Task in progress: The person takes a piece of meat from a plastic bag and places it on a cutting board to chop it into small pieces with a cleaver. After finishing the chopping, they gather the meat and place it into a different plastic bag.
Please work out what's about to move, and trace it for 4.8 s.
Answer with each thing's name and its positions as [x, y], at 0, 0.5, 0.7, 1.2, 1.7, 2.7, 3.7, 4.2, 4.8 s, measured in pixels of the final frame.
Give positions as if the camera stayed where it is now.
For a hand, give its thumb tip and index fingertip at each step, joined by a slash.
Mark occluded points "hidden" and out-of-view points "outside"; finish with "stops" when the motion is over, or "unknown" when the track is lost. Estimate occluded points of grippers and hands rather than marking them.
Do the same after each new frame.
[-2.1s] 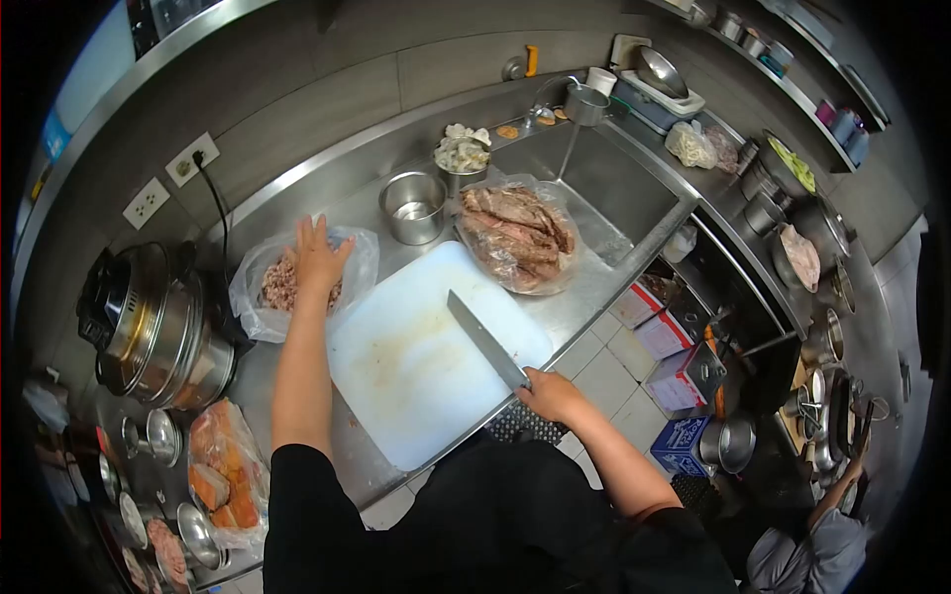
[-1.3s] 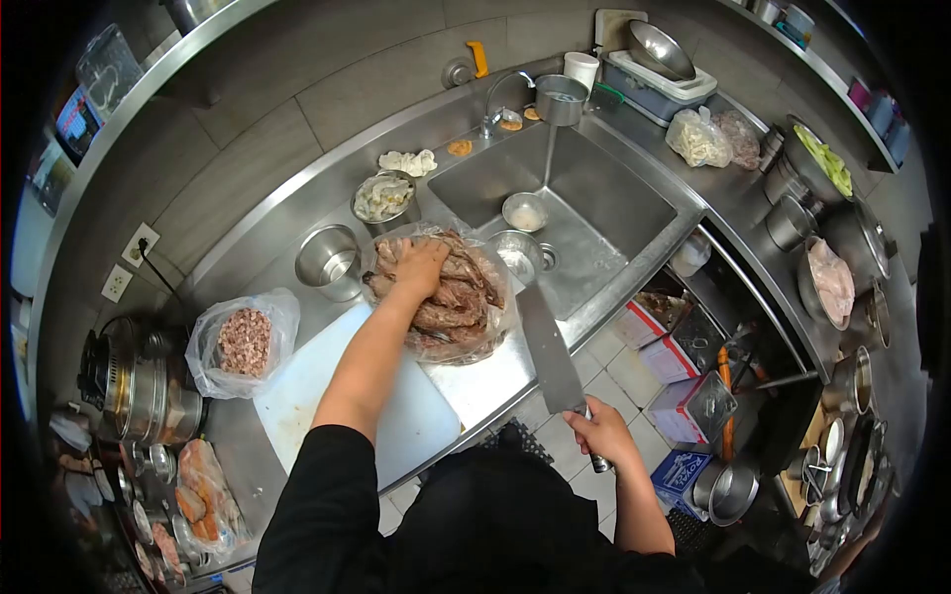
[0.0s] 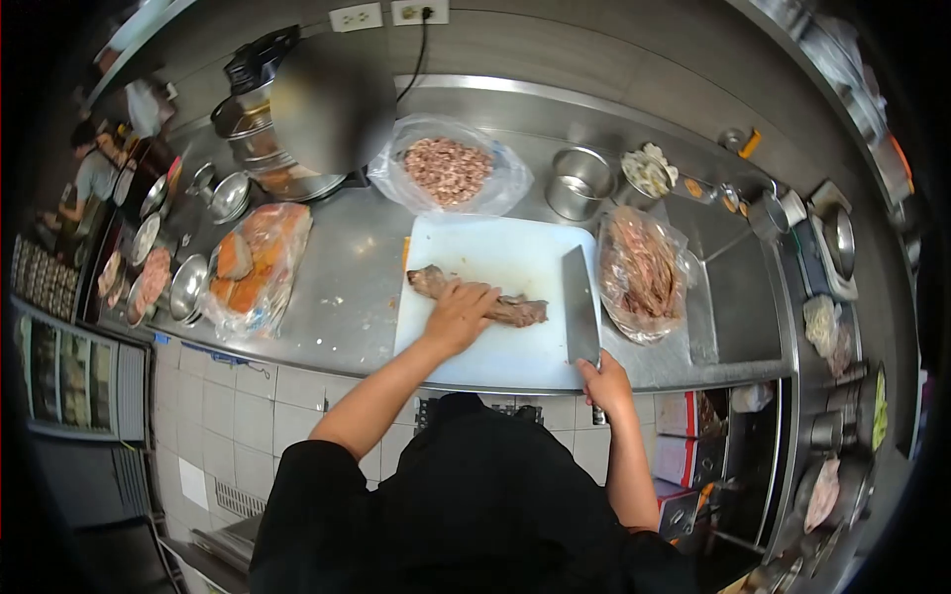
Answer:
steel cleaver: [581, 309] [580, 311] [579, 309] [578, 310] [559, 310] [518, 284] [543, 278] [565, 291] [573, 291]
long strip of cooked meat: [475, 300] [483, 296] [501, 290] [481, 285] [458, 330] [455, 332] [444, 324] [488, 310] [499, 310]
small dark meat scrap: hidden hidden hidden hidden hidden hidden [534, 322] [534, 322] [550, 294]
left hand: [486, 321]/[495, 293] [517, 296]/[505, 278] [515, 243]/[518, 254] [445, 256]/[468, 254] [446, 324]/[422, 306] [443, 334]/[424, 316] [411, 316]/[407, 308] [511, 325]/[518, 305] [543, 297]/[545, 295]
right hand: [581, 361]/[584, 362] [582, 360]/[586, 358] [583, 362]/[585, 359] [580, 363]/[585, 362] [564, 365]/[569, 363] [527, 334]/[526, 332] [555, 336]/[561, 330] [576, 347]/[582, 341] [579, 348]/[585, 343]

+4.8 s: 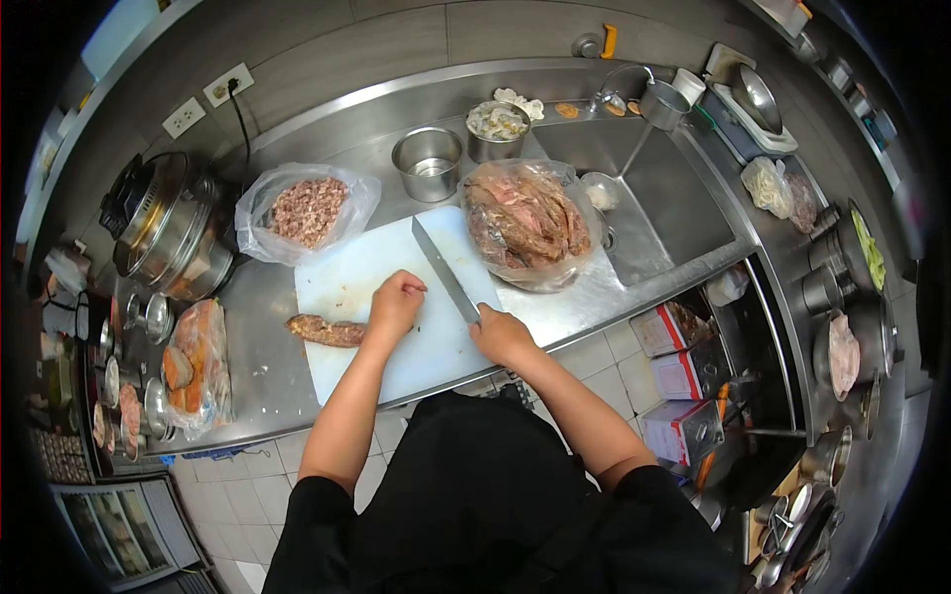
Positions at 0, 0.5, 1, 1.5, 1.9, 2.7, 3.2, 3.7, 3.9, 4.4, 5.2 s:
steel cleaver: [446, 273] [463, 311] [432, 280] [435, 281] [444, 283] [448, 279] [448, 278] [427, 297] [428, 312] [385, 299] [408, 308]
long strip of cooked meat: [346, 333] [346, 333] [346, 333] [340, 334] [339, 331] [350, 327] [345, 320] [343, 315] stops
left hand: [416, 292]/[418, 289] [587, 164]/[578, 127] [332, 299]/[331, 296] [385, 327]/[382, 319] [385, 339]/[382, 326] [361, 325]/[372, 312] [374, 309]/[374, 297] [388, 322]/[386, 309] stops
right hand: [473, 326]/[482, 318] [470, 331]/[475, 321] [469, 328]/[475, 317] [472, 329]/[481, 313] [484, 331]/[491, 314] [488, 329]/[493, 308] [489, 328]/[495, 311] [484, 337]/[487, 322] [498, 342]/[496, 325] [449, 325]/[440, 317] [467, 336]/[463, 323]

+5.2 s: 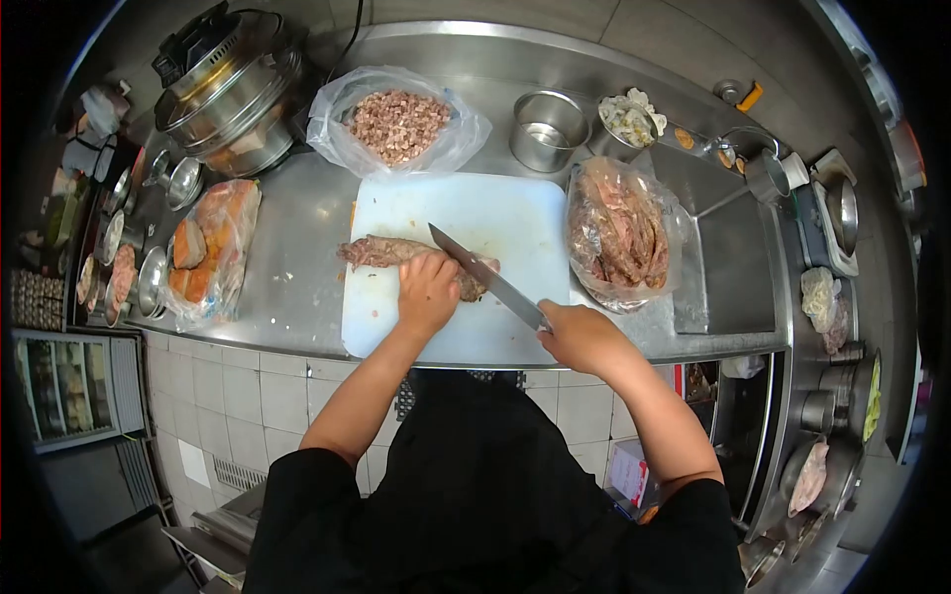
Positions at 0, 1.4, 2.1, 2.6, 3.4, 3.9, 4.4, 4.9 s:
steel cleaver: [489, 279] [453, 251] [465, 269] [460, 260] [456, 268] [433, 238] [446, 259] [458, 284]
long strip of cooked meat: [416, 258] [406, 252] [402, 252] [402, 251] [398, 250] [396, 253] [399, 267] [400, 267]
left hand: [451, 282]/[454, 269] [430, 254]/[425, 243] [432, 255]/[425, 243] [430, 253]/[424, 240] [428, 254]/[424, 242] [429, 262]/[428, 252] [411, 262]/[410, 251] [415, 265]/[413, 252]
right hand: [542, 335]/[540, 318] [500, 306]/[500, 286] [509, 331]/[520, 319] [500, 320]/[509, 301] [489, 332]/[503, 320] [458, 299]/[465, 289] [482, 325]/[493, 305] [506, 347]/[527, 339]

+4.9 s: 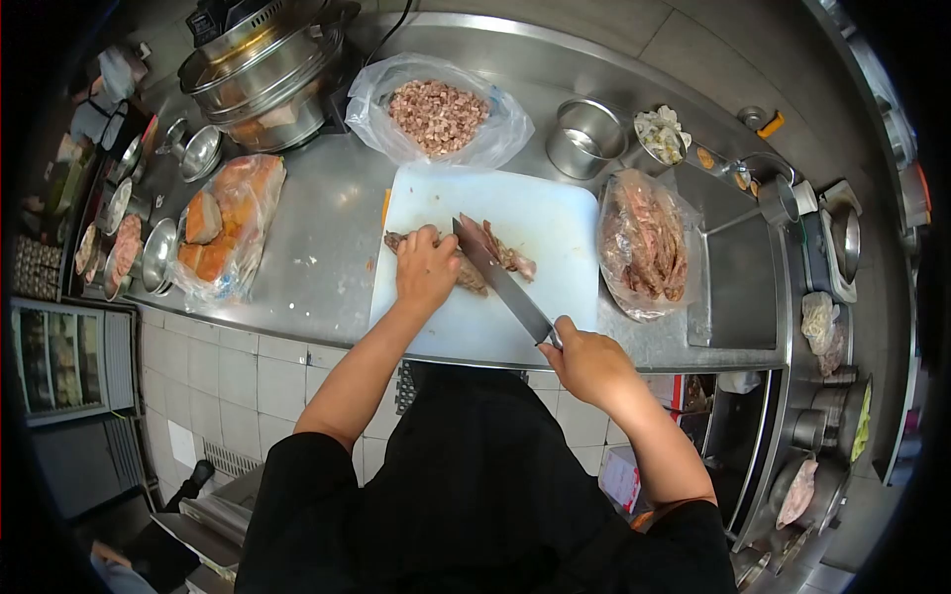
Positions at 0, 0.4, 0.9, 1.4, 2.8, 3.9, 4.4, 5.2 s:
steel cleaver: [504, 282] [465, 238] [495, 275] [482, 260] [462, 241] [429, 242] [480, 283] [470, 270]
long strip of cooked meat: [437, 260] [433, 259] [434, 259] [434, 261] [425, 260] [418, 269] stops
left hand: [452, 259]/[452, 246] [451, 258]/[451, 244] [451, 257]/[448, 245] [450, 254]/[444, 242] [433, 253]/[429, 241] [432, 267]/[428, 251] stops
right hand: [548, 348]/[567, 341] [497, 296]/[513, 284] [537, 336]/[553, 325] [531, 318]/[545, 307] [498, 301]/[513, 289] [461, 293]/[473, 271] [529, 343]/[549, 325] [518, 327]/[538, 310]

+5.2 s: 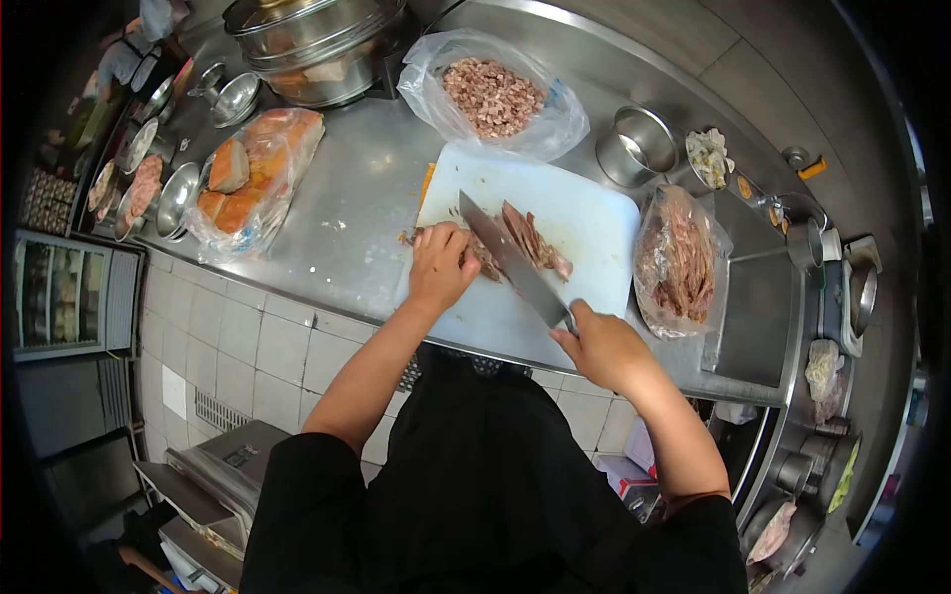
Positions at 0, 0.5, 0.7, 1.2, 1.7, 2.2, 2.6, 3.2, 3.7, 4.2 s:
steel cleaver: [514, 263] [469, 225] [477, 229] [500, 259] [466, 221] [496, 260] [464, 226] [478, 246] stops
left hand: [468, 256]/[468, 241] [462, 254]/[465, 238] [458, 253]/[460, 236] [459, 250]/[460, 232] [460, 248]/[457, 235] [460, 250]/[458, 237] [464, 254]/[458, 237] [439, 274]/[437, 256] [426, 264]/[420, 247] [443, 259]/[439, 244]
right hand: [554, 329]/[576, 315] [494, 285]/[511, 271] [505, 287]/[523, 274] [541, 326]/[560, 313] [496, 280]/[510, 261] [539, 329]/[553, 308] [493, 287]/[507, 276] [508, 310]/[521, 299] stops

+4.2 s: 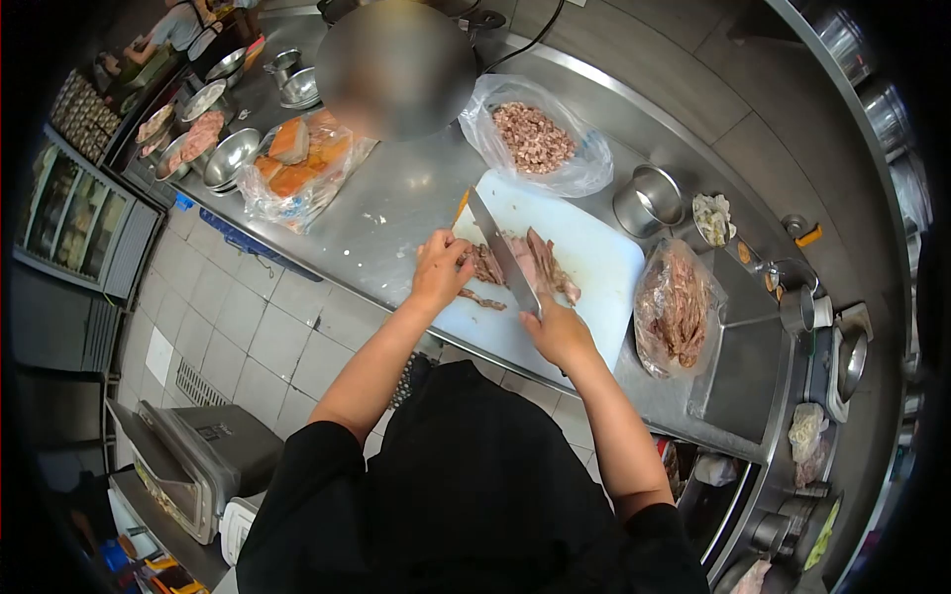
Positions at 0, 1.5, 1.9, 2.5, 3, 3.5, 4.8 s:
steel cleaver: [505, 255] [492, 261] [487, 258] [483, 263] [501, 266] [477, 252] [607, 281]
long strip of cooked meat: [470, 260] [471, 261] [468, 268] [462, 262] [465, 266] [459, 265] [512, 265]
right hand: [525, 317]/[538, 309] [514, 313]/[524, 302] [509, 305]/[520, 296] [501, 302]/[515, 294] [530, 315]/[542, 295] [492, 292]/[505, 287] [606, 340]/[609, 345]

